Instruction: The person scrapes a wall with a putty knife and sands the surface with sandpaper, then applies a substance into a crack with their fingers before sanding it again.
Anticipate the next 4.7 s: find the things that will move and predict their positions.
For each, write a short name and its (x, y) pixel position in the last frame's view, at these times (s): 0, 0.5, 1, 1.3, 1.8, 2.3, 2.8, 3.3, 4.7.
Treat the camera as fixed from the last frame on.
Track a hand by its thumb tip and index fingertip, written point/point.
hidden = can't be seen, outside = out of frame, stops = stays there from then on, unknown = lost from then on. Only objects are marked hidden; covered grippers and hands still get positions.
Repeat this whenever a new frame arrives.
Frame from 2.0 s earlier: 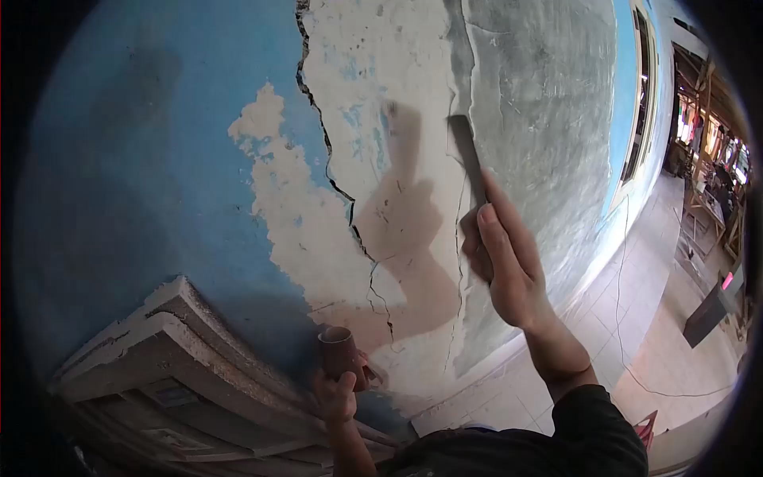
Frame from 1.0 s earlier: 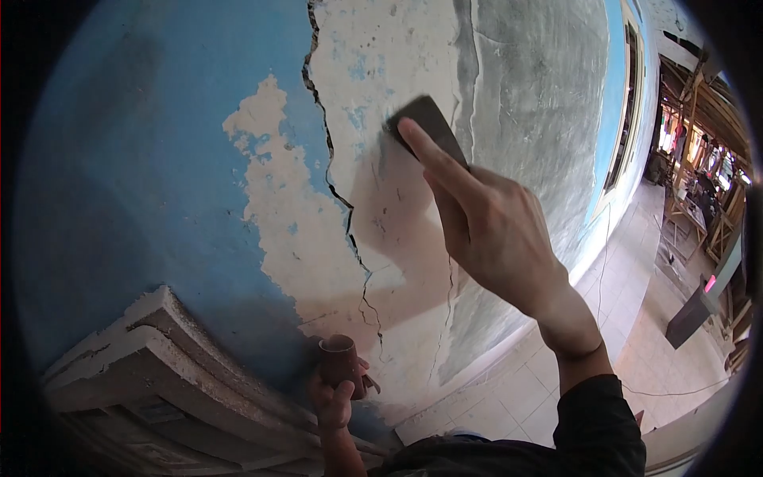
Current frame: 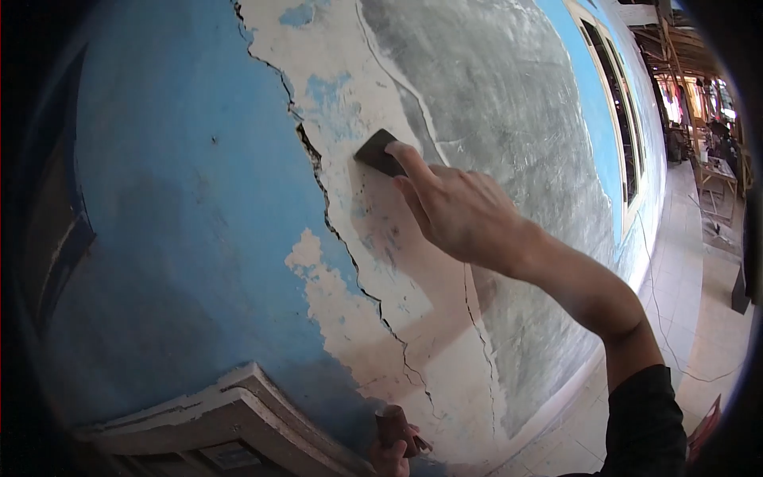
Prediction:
metal putty knife: (386, 156) (365, 99) (357, 80) (365, 86) (358, 94) (341, 100) (325, 102) stops
rolled brown sandpaper: (395, 429) (399, 429) (405, 434) (408, 433) (420, 432) (414, 438) (409, 443) stops
left hand: (404, 439)/(403, 425) (408, 439)/(407, 426) (413, 442)/(417, 434) (415, 441)/(417, 433) (427, 442)/(427, 428) (421, 447)/(422, 435) (412, 449)/(417, 441) (408, 454)/(412, 444) (412, 457)/(412, 440)
right hand: (407, 191)/(403, 154) (408, 126)/(375, 97) (397, 128)/(374, 97) (391, 147)/(387, 113) (389, 156)/(375, 112) (386, 147)/(347, 103) (367, 140)/(331, 102) (364, 134)/(330, 98) (370, 142)/(325, 107)

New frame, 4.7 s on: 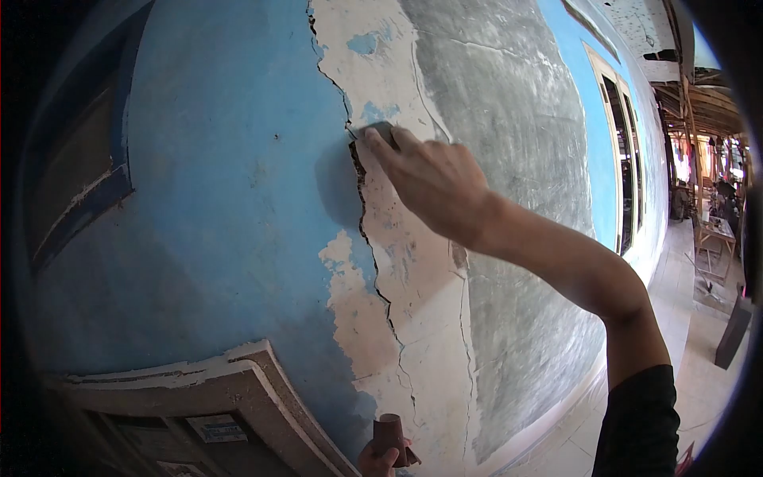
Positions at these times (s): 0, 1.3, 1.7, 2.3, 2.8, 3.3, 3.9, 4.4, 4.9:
metal putty knife: (380, 134) (380, 148) (378, 138) (377, 148) (380, 147) (378, 140) (375, 138) (369, 147) (371, 147)
rolled brown sandpaper: (390, 440) hidden hidden hidden (383, 450) (380, 455) (383, 455) stops
right hand: (413, 170)/(382, 134) (412, 176)/(377, 143) (408, 174)/(378, 141) (411, 178)/(374, 146) (412, 180)/(374, 146) (408, 172)/(374, 139) (400, 175)/(369, 143) stops

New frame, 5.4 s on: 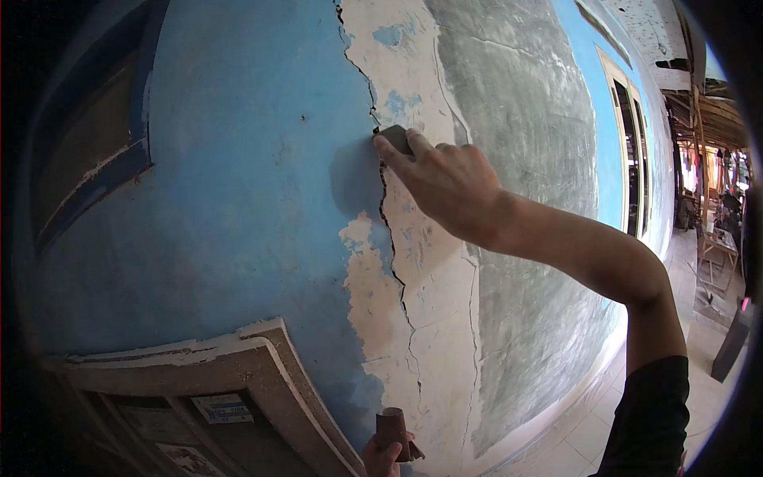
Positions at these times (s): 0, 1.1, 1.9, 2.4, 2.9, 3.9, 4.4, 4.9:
metal putty knife: (397, 140) (396, 133) (395, 121) (397, 122) (393, 127) (394, 110) (397, 102) (398, 114)
right hand: (423, 167)/(391, 136) (418, 158)/(390, 126) (420, 148)/(386, 121) (423, 147)/(389, 120) (415, 147)/(384, 121) (424, 135)/(388, 112) (420, 132)/(388, 109) (422, 139)/(388, 113)

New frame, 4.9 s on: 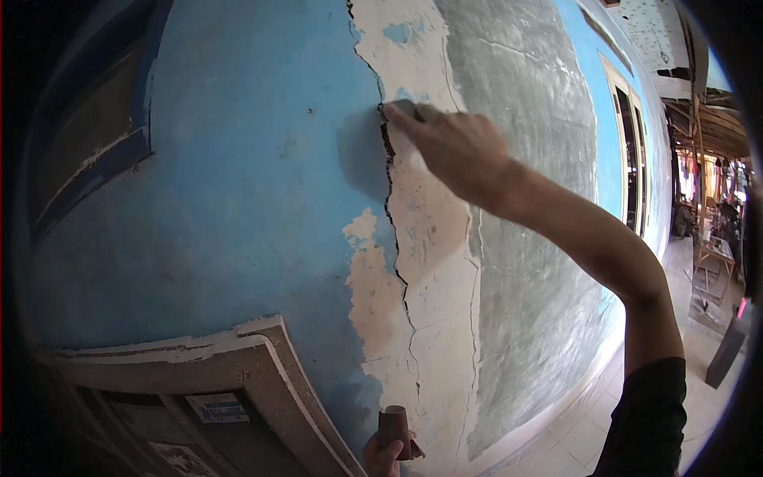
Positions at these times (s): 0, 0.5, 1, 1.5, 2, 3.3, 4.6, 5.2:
metal putty knife: (408, 111) (410, 113) (413, 119) (465, 127) (448, 115) (433, 110) (424, 107) (417, 99)
rolled brown sandpaper: (395, 432) (393, 433) (389, 352) (322, 73) (334, 69) (340, 74) stops
left hand: (399, 438)/(405, 433) (397, 438)/(403, 433) (397, 367)/(391, 355) (338, 92)/(319, 85) (341, 92)/(325, 86) (347, 96)/(328, 88) (345, 99)/(333, 92) (346, 99)/(332, 93)
right hand: (431, 136)/(397, 109) (434, 133)/(399, 107) (437, 152)/(412, 121) (489, 166)/(467, 130) (474, 160)/(460, 127) (461, 147)/(438, 125) (458, 152)/(431, 130) (454, 146)/(421, 124)

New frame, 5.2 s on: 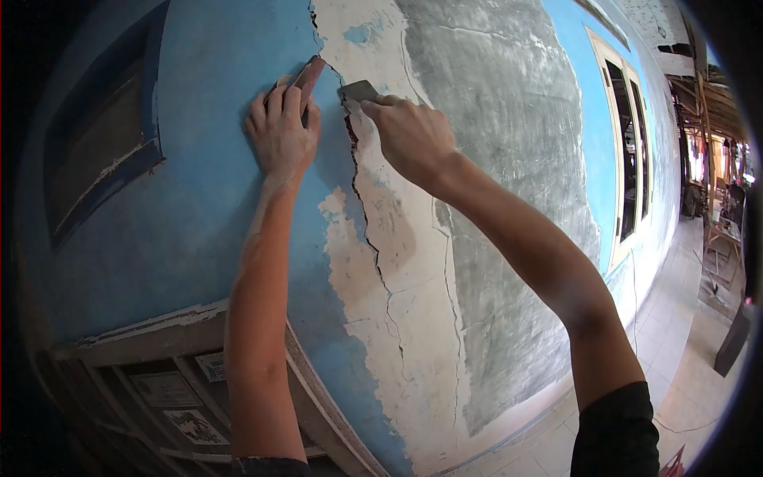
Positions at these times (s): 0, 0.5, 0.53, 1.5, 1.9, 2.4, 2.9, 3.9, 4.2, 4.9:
metal putty knife: (364, 94) (361, 97) (360, 94) (357, 105) (359, 93) (362, 94) (369, 91) hidden hidden outside
rolled brown sandpaper: (305, 82) (304, 83) (304, 83) (302, 84) (303, 83) (302, 83) (304, 84) (386, 104) (421, 132) (460, 217)
left hand: (309, 101)/(297, 98) (307, 101)/(296, 101) (308, 101)/(297, 101) (307, 102)/(295, 101) (307, 102)/(295, 100) (307, 101)/(296, 99) (310, 103)/(296, 97) (378, 126)/(395, 99) (419, 144)/(423, 115) (444, 223)/(469, 199)
right hand: (397, 129)/(372, 114) (394, 128)/(368, 113) (395, 125)/(369, 111) (394, 134)/(372, 115) (394, 130)/(373, 111) (392, 130)/(376, 112) (392, 127)/(383, 112) outside outside outside

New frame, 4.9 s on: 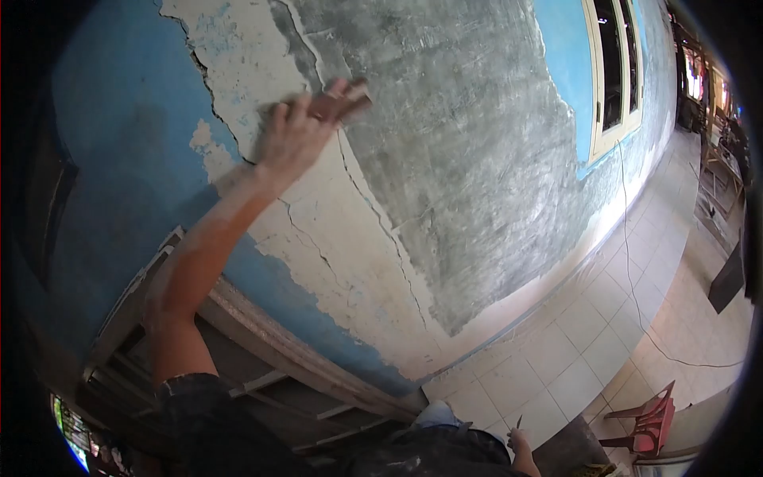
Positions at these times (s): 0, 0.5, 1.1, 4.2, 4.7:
metal putty knife: (517, 427) (586, 356) hidden hidden hidden
rolled brown sandpaper: (339, 105) (301, 65) (270, 67) hidden hidden
left hand: (325, 116)/(341, 83) (301, 92)/(304, 56) (279, 72)/(271, 38) unknown
right hand: (513, 434)/(510, 437) (578, 365)/(575, 372) unknown

